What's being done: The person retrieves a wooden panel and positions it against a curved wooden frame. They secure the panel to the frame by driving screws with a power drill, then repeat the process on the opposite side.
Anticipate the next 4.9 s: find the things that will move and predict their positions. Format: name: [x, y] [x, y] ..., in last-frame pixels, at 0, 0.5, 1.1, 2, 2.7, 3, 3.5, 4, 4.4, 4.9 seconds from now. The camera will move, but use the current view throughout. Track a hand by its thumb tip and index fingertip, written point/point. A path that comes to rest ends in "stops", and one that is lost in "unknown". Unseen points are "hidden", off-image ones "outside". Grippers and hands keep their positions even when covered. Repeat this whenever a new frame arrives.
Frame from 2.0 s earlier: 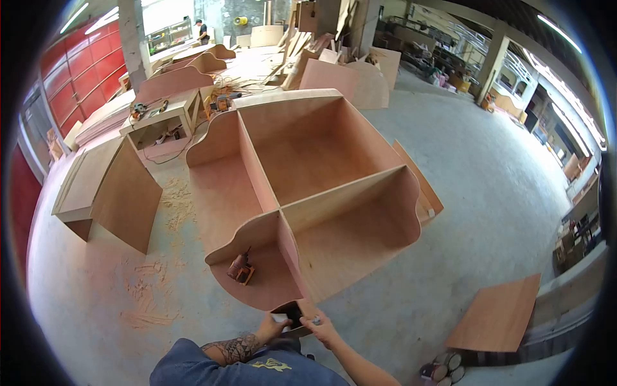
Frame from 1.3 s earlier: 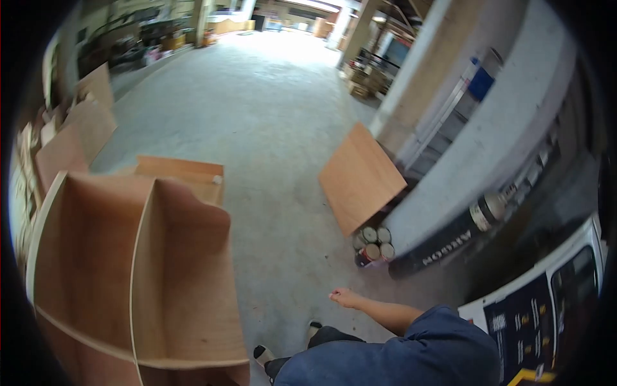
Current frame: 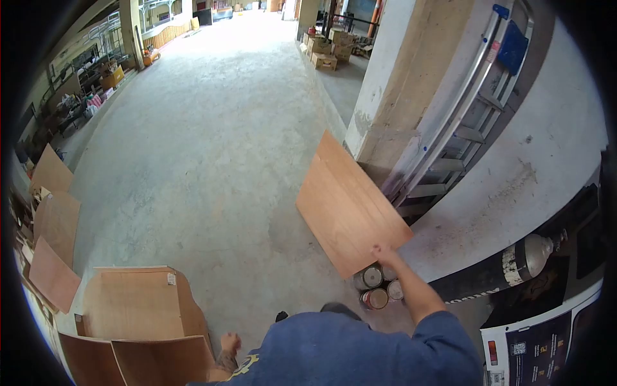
rectangular plywood panel: [349, 206] [346, 210] [332, 214] [262, 220] [246, 290] [228, 332] outside outside outside outside
left hand: [237, 331]/[238, 333] [261, 291]/[263, 293] [288, 309]/[285, 313] [194, 285]/[175, 286] [215, 366]/[225, 373] outside unknown
right hand: [369, 250]/[374, 247] [367, 179]/[376, 173] [345, 189]/[347, 187] [322, 199]/[319, 191] [298, 208]/[295, 202] [256, 262]/[253, 261] [191, 340]/[192, 336] [163, 339]/[165, 334] [159, 346]/[163, 339] [118, 340]/[118, 336]

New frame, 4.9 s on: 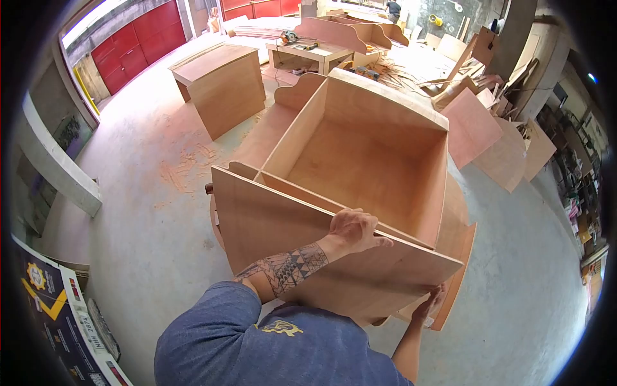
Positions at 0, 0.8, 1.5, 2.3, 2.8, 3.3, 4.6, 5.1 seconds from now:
rectangular plywood panel: [326, 261] [312, 236] [313, 242] [319, 241] [334, 254] [336, 249] [321, 244] [314, 237]
left hand: [388, 245]/[366, 233] [279, 182]/[264, 162] [245, 191]/[239, 198] [250, 192]/[241, 195] [235, 197]/[234, 200] [248, 194]/[245, 194] [253, 194]/[240, 201] [254, 185]/[249, 182]
right hand: [439, 288]/[438, 279] [452, 262]/[442, 262] [437, 256]/[432, 273] [436, 255]/[429, 273] [438, 274]/[428, 290] [439, 258]/[433, 276] [322, 196]/[327, 201] [322, 196]/[328, 202]

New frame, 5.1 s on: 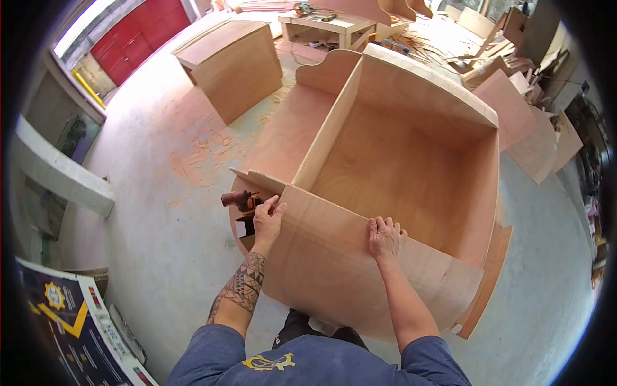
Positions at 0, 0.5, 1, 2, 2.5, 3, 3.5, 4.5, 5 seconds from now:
rectangular plywood panel: [362, 270] [363, 271] [383, 278] [383, 279] [399, 281] [403, 279] [399, 276] [439, 266] [451, 280]
left hand: [284, 205]/[277, 200] [284, 199]/[279, 195] [281, 192]/[274, 188] [306, 192]/[276, 183] [298, 188]/[268, 179] [306, 190]/[285, 188] [280, 183]/[259, 172] [467, 268]/[468, 261] [463, 269]/[462, 262]
right hand: [372, 220]/[376, 224] [372, 220]/[375, 223] [373, 219]/[373, 223] [469, 277]/[485, 285] [471, 280]/[475, 282] stops

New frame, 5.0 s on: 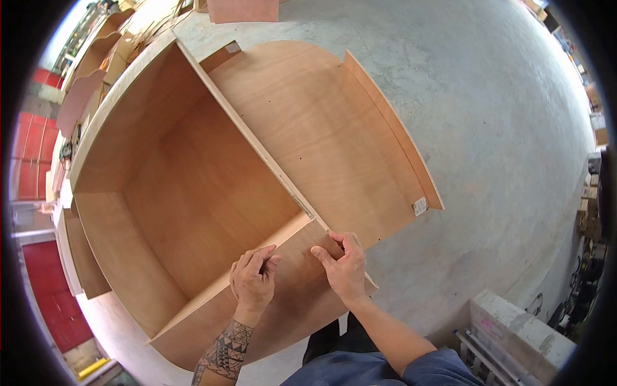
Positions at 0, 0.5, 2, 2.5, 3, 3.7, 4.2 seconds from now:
rectangular plywood panel: [265, 309] [272, 311] [241, 326] [250, 307] [257, 303] stops
left hand: [280, 258]/[273, 250] [279, 256]/[270, 249] [175, 330]/[169, 327] [194, 347]/[194, 349] [207, 336]/[204, 333] [201, 336]/[200, 334] [197, 337]/[195, 335]
right hand: [316, 248]/[331, 237] [312, 249]/[329, 226] [251, 241]/[272, 247] [266, 224]/[283, 231] [263, 227]/[280, 235] [270, 224]/[287, 229] [276, 222]/[290, 227]

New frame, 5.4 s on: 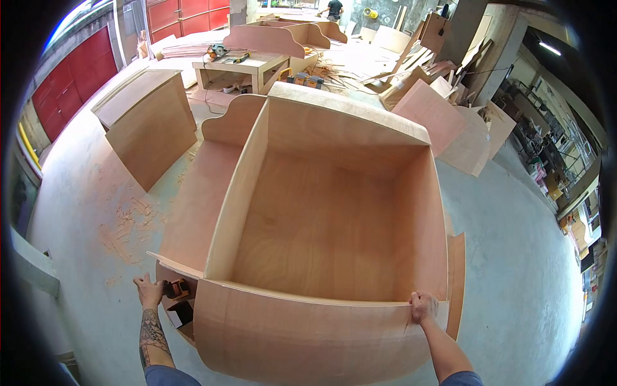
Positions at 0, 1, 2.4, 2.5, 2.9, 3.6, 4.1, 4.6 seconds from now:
rectangular plywood panel: [313, 338] [324, 344] [347, 352] [349, 352] [347, 352] [344, 351] [348, 348] [364, 345]
red and yellow cordless drill: [169, 289] [132, 330] [377, 342] [370, 341] [370, 341] [370, 341] [370, 341] [359, 338]
small dark screw: hidden hidden hidden hidden [324, 323] [396, 290] [374, 283] [355, 276]
left hand: [155, 281]/[145, 274] [126, 333]/[114, 331] [407, 336]/[374, 343] [364, 329]/[350, 329] [321, 325]/[323, 315] [403, 279]/[398, 275] [396, 290]/[392, 283] [360, 355]/[348, 331]

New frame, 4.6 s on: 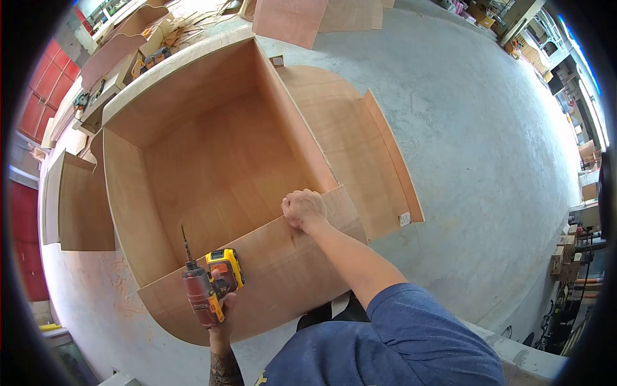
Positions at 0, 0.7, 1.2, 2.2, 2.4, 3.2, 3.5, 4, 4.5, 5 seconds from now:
rectangular plywood panel: [265, 275] [283, 269] [274, 269] [298, 255] [284, 263] [280, 265] [292, 257] [296, 253] stops
red and yellow cordless drill: [209, 286] [285, 213] [328, 185] [329, 185] [326, 186] [338, 187] [338, 185] stops
small dark screw: [183, 231] [320, 184] [352, 182] [349, 181] stops
left hand: [236, 296]/[212, 278] [280, 224]/[274, 205] [309, 202]/[319, 183] [308, 204]/[317, 186] [304, 205]/[314, 188] [318, 202]/[318, 189] [317, 201]/[318, 190] [318, 203]/[318, 190] [319, 200]/[319, 190] [328, 200]/[319, 194]
right hand: [285, 200]/[291, 205] [278, 204]/[282, 209] [263, 206]/[260, 205] [293, 195]/[285, 193] [279, 200]/[274, 197] [290, 194]/[285, 189] [299, 198]/[296, 194] [297, 199]/[291, 196] [295, 202]/[288, 200] [291, 206]/[286, 204]

